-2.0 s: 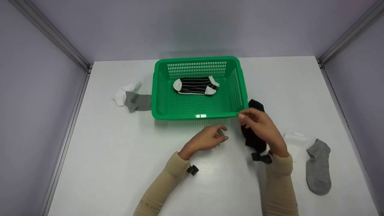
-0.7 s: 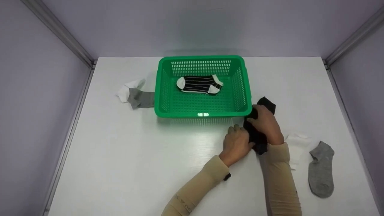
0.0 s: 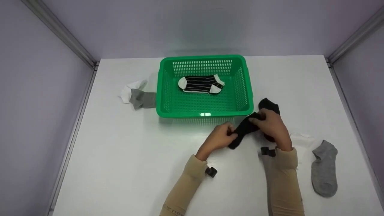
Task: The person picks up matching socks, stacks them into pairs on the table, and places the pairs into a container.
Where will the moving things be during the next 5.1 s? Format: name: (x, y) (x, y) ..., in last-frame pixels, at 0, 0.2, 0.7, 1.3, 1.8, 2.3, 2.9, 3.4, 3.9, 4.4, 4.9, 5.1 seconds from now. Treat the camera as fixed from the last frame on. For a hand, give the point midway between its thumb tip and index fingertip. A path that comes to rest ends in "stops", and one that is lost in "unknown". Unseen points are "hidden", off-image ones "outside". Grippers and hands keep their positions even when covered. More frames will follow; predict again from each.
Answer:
black ankle sock: (244, 128) (238, 130) (215, 137) (209, 143) (207, 138) (208, 141) (211, 141) (211, 140) (210, 143) (207, 144) (207, 136) (206, 134)
left hand: (235, 133) (226, 127) (200, 128) (192, 133) (187, 129) (191, 130) (201, 138) (209, 141) (206, 139) (189, 138) (190, 130) (188, 132)
right hand: (253, 119) (249, 123) (231, 135) (230, 137) (233, 132) (229, 132) (224, 139) (226, 136) (225, 136) (225, 141) (229, 136) (229, 135)

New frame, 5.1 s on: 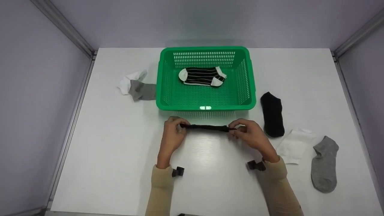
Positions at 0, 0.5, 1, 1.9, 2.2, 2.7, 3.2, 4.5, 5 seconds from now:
black ankle sock: (206, 128) (208, 129) (208, 132) (208, 132) (209, 133) (209, 134) (209, 134) (193, 126) (207, 128)
left hand: (188, 126) (187, 126) (189, 131) (190, 130) (192, 131) (193, 132) (194, 132) (212, 130) (211, 125)
right hand: (230, 129) (229, 135) (228, 140) (229, 133) (231, 133) (231, 134) (232, 133) (216, 129) (213, 125)

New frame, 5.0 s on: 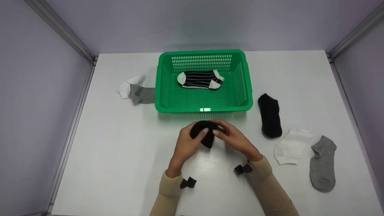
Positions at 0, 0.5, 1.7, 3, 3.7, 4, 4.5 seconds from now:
left hand: (209, 126) (190, 120) (186, 126) (186, 127) (186, 131) (182, 128) (188, 127)
right hand: (211, 127) (218, 135) (226, 124) (228, 129) (225, 131) (223, 131) (221, 132)

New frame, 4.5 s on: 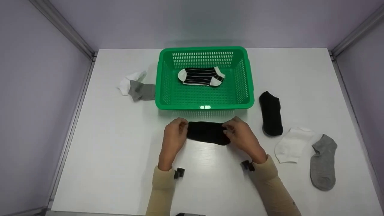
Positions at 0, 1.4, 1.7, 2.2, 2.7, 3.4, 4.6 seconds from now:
black ankle sock: (207, 133) (209, 128) (211, 126) (218, 128) (211, 130) stops
black ankle sock: (271, 114) (271, 114) (271, 114) (271, 114) (271, 114) (273, 113) (257, 119)
left hand: (189, 124) (197, 124) (196, 119) (204, 117) (240, 119) (267, 122) (240, 121)
right hand: (222, 129) (221, 124) (221, 122) (227, 121) (256, 106) (267, 91) (272, 104)

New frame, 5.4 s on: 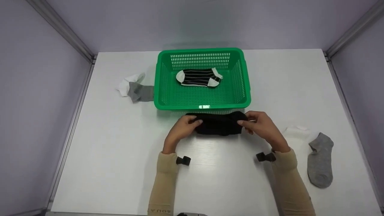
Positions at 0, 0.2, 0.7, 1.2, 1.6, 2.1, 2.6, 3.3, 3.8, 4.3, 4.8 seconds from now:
black ankle sock: (218, 122) (213, 121) (209, 128) (211, 126) (209, 123) (210, 123) (208, 123) (210, 122) (209, 122) (209, 123) (209, 127)
left hand: (201, 121) (194, 119) (191, 120) (192, 120) (190, 117) (192, 118) (194, 122) (194, 119) (191, 119) stops
right hand: (240, 122) (234, 124) (229, 123) (228, 121) (228, 120) (228, 121) (227, 123) (225, 121) (225, 122) (227, 117) (226, 128)

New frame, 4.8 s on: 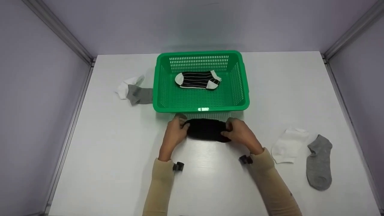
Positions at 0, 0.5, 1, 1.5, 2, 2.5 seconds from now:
left hand: (189, 120) (195, 128) (190, 128) (191, 133) (187, 120) unknown
right hand: (225, 130) (223, 128) (223, 128) (223, 129) (227, 120) unknown

